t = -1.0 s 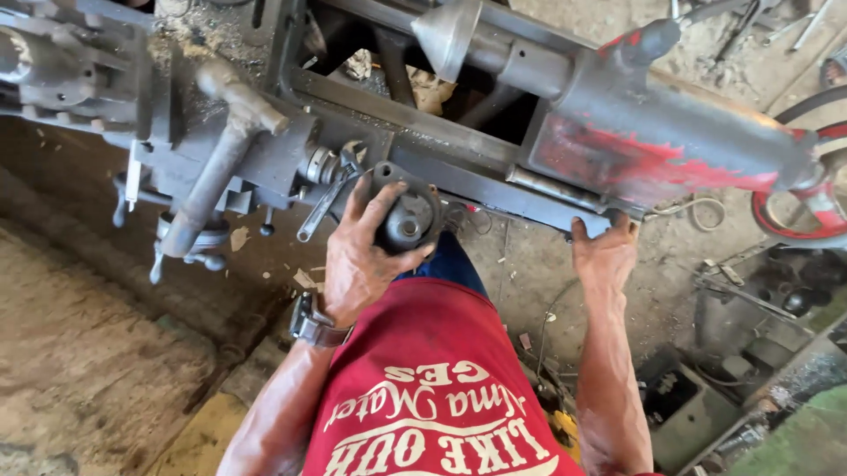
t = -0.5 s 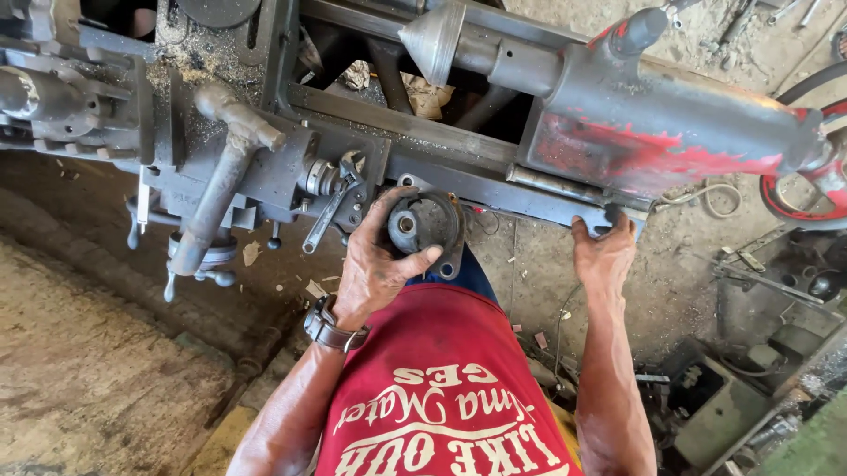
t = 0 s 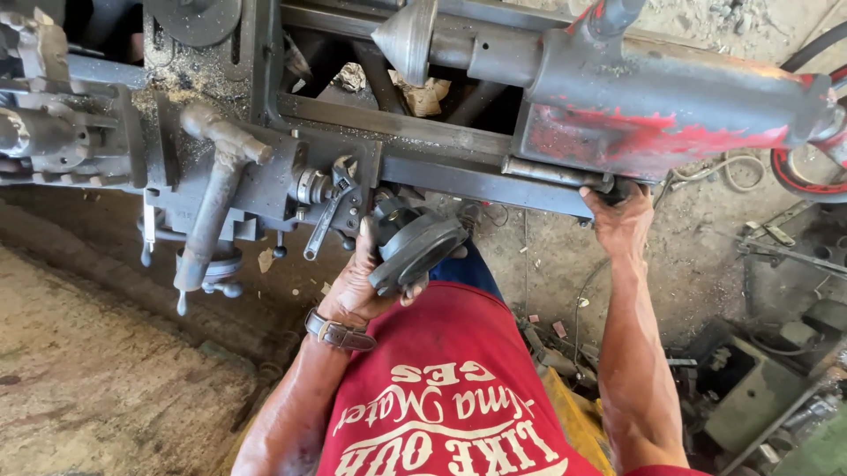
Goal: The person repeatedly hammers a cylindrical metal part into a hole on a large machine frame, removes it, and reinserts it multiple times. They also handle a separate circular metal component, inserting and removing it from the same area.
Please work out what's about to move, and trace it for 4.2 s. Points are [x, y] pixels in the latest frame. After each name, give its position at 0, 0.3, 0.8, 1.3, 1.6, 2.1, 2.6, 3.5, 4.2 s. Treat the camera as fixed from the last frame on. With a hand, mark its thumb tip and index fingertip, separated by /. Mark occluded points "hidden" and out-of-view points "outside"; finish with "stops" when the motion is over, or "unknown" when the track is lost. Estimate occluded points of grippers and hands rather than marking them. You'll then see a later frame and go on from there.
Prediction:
round flanged metal housing: [416, 247] [414, 244] [417, 222] [484, 163] [499, 154] [498, 132] [491, 127] [498, 126] [498, 124]
cylindrical steel rod: [559, 173] [557, 186] [511, 176] hidden hidden hidden hidden hidden hidden
left hand: [371, 212]/[429, 228] [380, 218]/[418, 219] [436, 248]/[414, 183] [505, 212]/[497, 131] [515, 195]/[510, 125] [513, 157]/[498, 87] [496, 154]/[478, 93] [509, 155]/[488, 91] [504, 161]/[479, 85]
right hand: [586, 194]/[609, 189] [578, 204]/[606, 196] [489, 180]/[503, 155] [486, 174]/[492, 163] [491, 161]/[499, 160] [495, 160]/[504, 156] [516, 191]/[524, 185] [514, 211]/[523, 199] [482, 153]/[496, 136]

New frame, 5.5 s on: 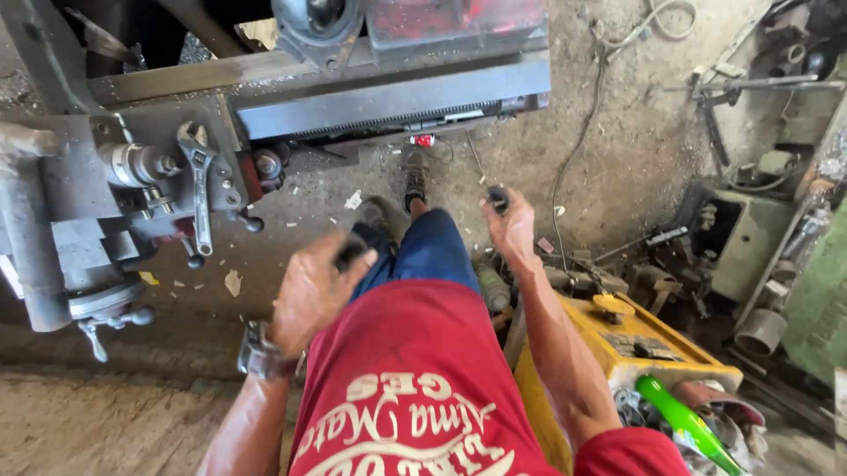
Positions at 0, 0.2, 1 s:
left hand: [378, 259]/[366, 254] [349, 284]/[339, 284] [294, 280]/[292, 277]
right hand: [482, 201]/[490, 191] [463, 227]/[473, 211] [423, 203]/[426, 191]

